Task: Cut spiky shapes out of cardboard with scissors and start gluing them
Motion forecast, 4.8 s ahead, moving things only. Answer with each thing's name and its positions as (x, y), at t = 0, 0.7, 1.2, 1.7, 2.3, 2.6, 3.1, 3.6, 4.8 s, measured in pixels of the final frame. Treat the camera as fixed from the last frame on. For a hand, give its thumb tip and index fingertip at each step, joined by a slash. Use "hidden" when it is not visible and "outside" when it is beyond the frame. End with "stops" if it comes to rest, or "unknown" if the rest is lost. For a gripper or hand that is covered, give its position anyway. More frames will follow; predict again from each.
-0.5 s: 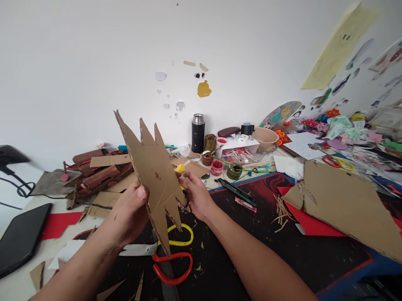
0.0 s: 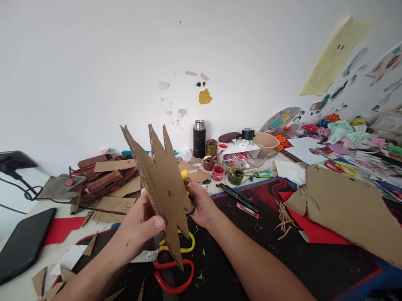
spiky cardboard cutout: (166, 192) (175, 198) (171, 196) (124, 167) (108, 162) (115, 162) (111, 161) stops
yellow hot glue gun: (185, 175) hidden hidden (195, 180) (189, 184) (189, 185) stops
left hand: (162, 213)/(170, 182) (176, 227)/(184, 183) (163, 221)/(180, 186) (103, 174)/(133, 165) (92, 152)/(109, 157) (100, 154)/(114, 157) (106, 155)/(111, 155) (107, 160)/(115, 155) (107, 160)/(117, 153)

